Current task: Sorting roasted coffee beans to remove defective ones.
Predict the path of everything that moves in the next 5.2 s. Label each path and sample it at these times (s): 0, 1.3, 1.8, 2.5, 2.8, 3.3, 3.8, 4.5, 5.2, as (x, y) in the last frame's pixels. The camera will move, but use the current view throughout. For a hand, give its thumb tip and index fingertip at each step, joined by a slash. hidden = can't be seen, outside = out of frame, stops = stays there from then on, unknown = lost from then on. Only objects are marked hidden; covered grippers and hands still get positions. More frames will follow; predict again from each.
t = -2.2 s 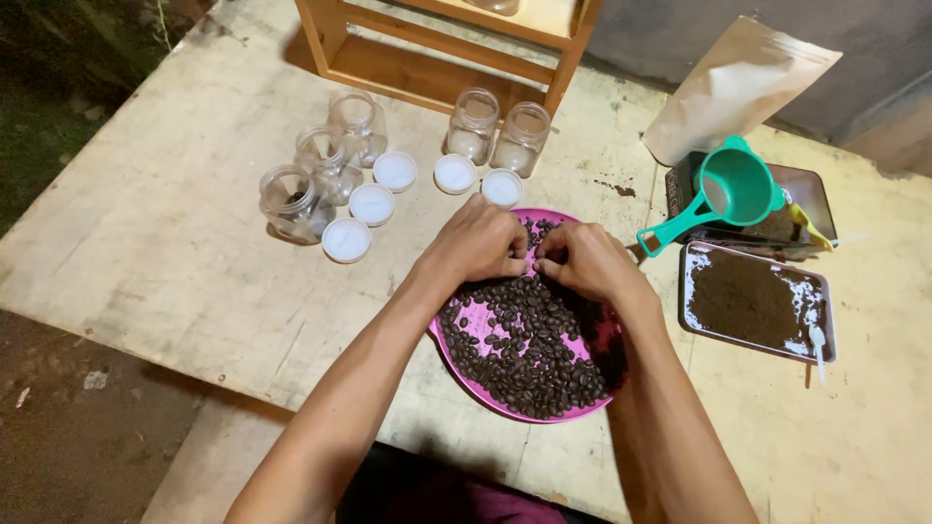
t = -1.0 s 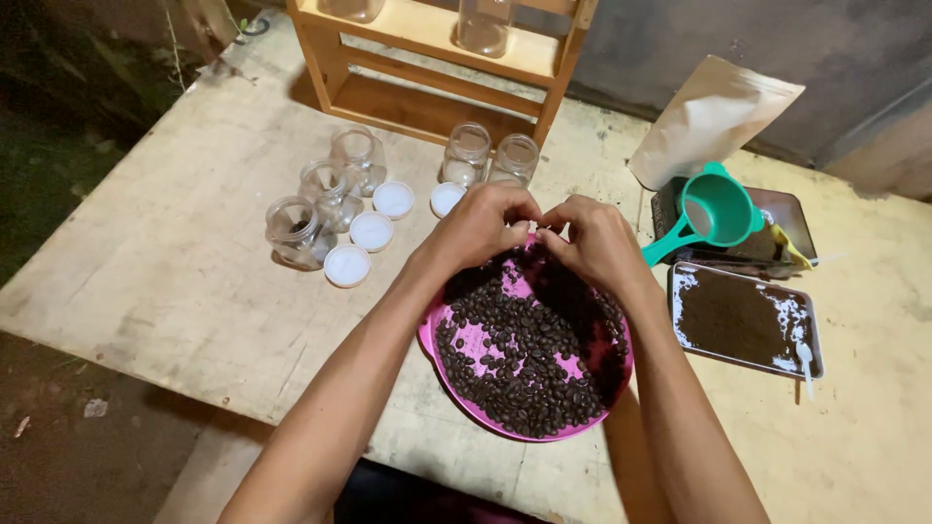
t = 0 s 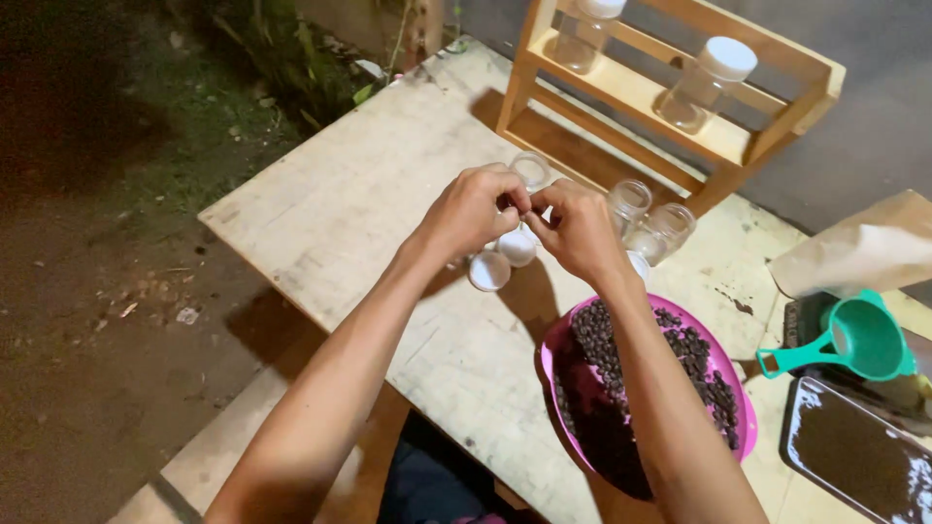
left hand: (514, 215)/(520, 215) (473, 192)/(463, 205) (584, 228)/(580, 229) (690, 304)/(689, 304) (673, 334)/(673, 331) (652, 358)/(654, 355) (644, 351)/(644, 348) (647, 333)/(648, 329) (641, 325)/(650, 321)
right hand: (531, 221)/(532, 215) (497, 192)/(501, 215) (592, 239)/(591, 215) (701, 315)/(700, 295) (690, 350)/(687, 337) (674, 379)/(676, 368) (666, 372)/(669, 362) (673, 359)/(676, 348) (655, 350)/(657, 338)

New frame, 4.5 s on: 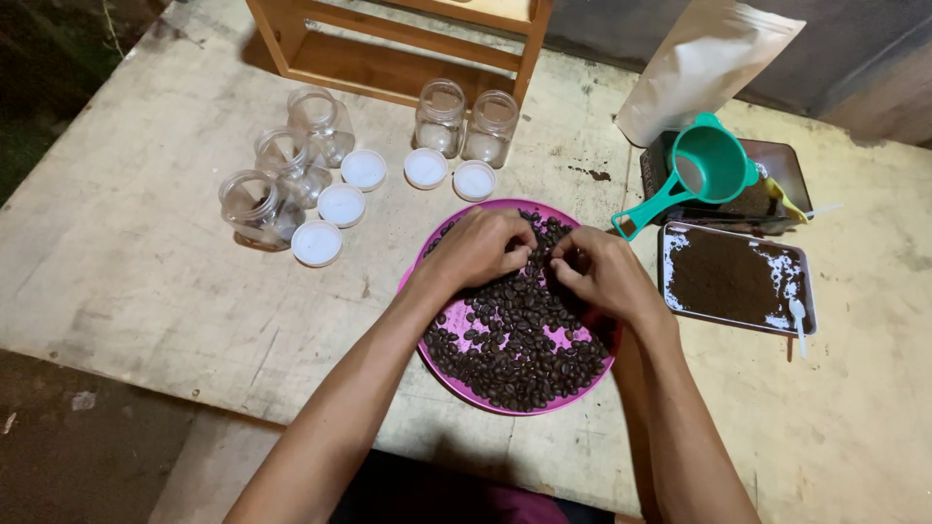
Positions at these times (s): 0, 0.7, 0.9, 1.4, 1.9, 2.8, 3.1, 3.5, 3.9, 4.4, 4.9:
dark roasted coffee bean: hidden hidden hidden hidden (530, 256) (522, 163) (441, 165) (307, 181) (250, 188) hidden hidden
left hand: (524, 254)/(525, 250) (515, 249)/(523, 241) (517, 250)/(522, 244) (516, 253)/(520, 244) (517, 253)/(519, 248) (498, 169)/(499, 166) (417, 172)/(421, 169) (285, 194)/(288, 190) (232, 199)/(239, 193) (229, 196)/(231, 196) (252, 186)/(254, 193)
right hand: (558, 270)/(558, 258) (541, 267)/(541, 253) (541, 270)/(542, 257) (533, 269)/(534, 258) (536, 267)/(540, 257) (528, 176)/(533, 169) (451, 176)/(458, 166) (317, 191)/(321, 181) (262, 199)/(264, 190) (264, 202)/(261, 196) (291, 191)/(285, 183)

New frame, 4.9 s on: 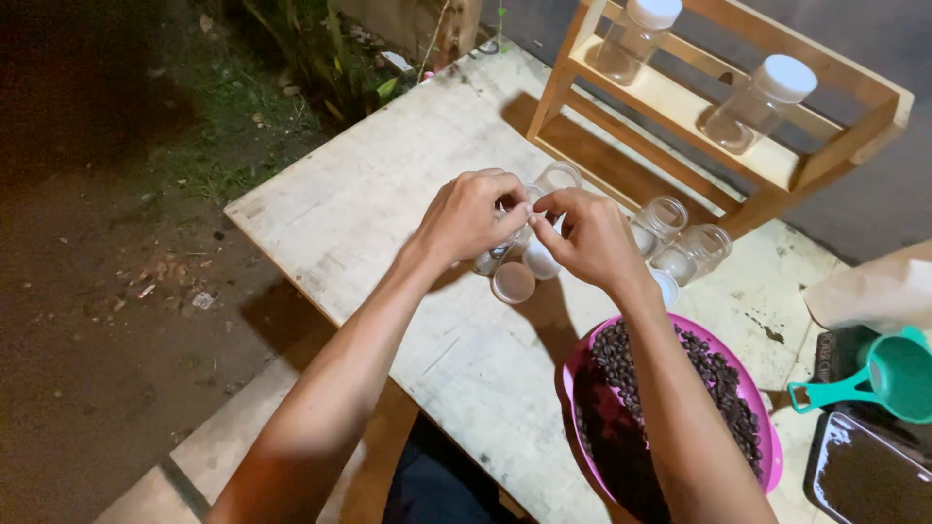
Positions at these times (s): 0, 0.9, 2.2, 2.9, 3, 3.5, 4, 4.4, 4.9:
dark roasted coffee bean: hidden hidden (645, 340) (684, 286) (676, 282) (581, 247) (512, 218) hidden hidden
left hand: (525, 212)/(519, 216) (698, 270)/(684, 271) (621, 333)/(616, 330) (683, 297)/(672, 290) (675, 292)/(664, 286) (571, 253)/(566, 249) (501, 227)/(497, 225) (500, 219)/(492, 217) (525, 214)/(518, 215)
right hand: (541, 225)/(537, 217) (701, 287)/(699, 271) (651, 351)/(648, 340) (692, 301)/(690, 284) (683, 299)/(681, 282) (586, 261)/(584, 249) (516, 231)/(516, 220) (516, 228)/(510, 219) (532, 226)/(527, 213)

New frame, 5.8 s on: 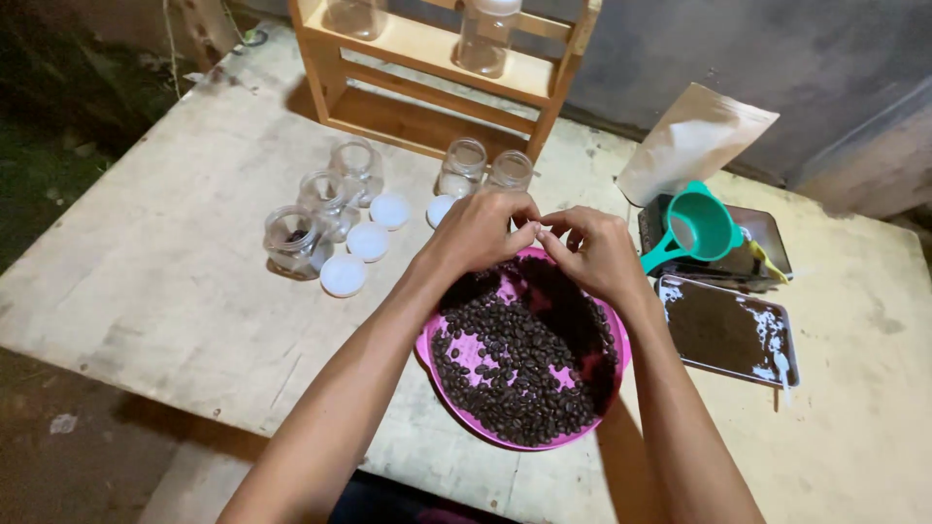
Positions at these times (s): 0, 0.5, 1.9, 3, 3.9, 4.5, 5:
dark roasted coffee bean: hidden hidden hidden (529, 270) (536, 212) (405, 205) (301, 212)
left hand: (536, 228)/(531, 226) (539, 241)/(533, 239) (510, 268)/(506, 266) (509, 265)/(515, 262) (515, 221)/(518, 218) (393, 212)/(394, 210) (290, 219)/(291, 217)
right hand: (548, 237)/(543, 223) (551, 251)/(546, 235) (526, 277)/(524, 269) (540, 275)/(536, 269) (540, 220)/(535, 211) (416, 216)/(412, 206) (308, 222)/(301, 212)

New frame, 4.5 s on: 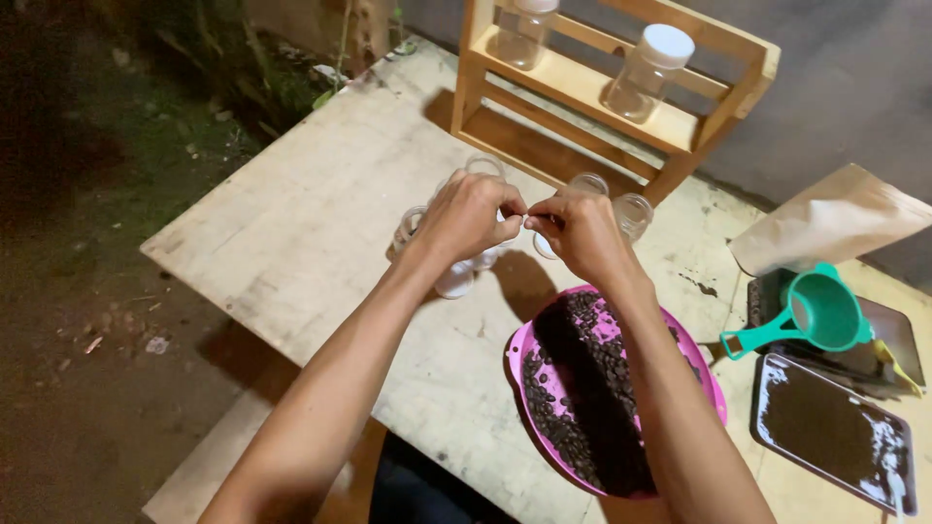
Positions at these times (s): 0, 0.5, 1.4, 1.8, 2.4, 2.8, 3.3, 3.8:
dark roasted coffee bean: (527, 217) (436, 206) hidden hidden hidden hidden hidden hidden
left hand: (515, 221)/(516, 219) (427, 210)/(426, 209) (424, 198)/(421, 210) (485, 205)/(483, 209) (612, 247)/(607, 248) (619, 278)/(615, 278) (596, 325)/(599, 315) (590, 332)/(587, 325)
right hand: (535, 229)/(533, 219) (440, 215)/(436, 205) (439, 217)/(444, 214) (500, 227)/(498, 213) (633, 266)/(630, 252) (631, 289)/(628, 276) (608, 343)/(608, 330) (603, 343)/(604, 333)

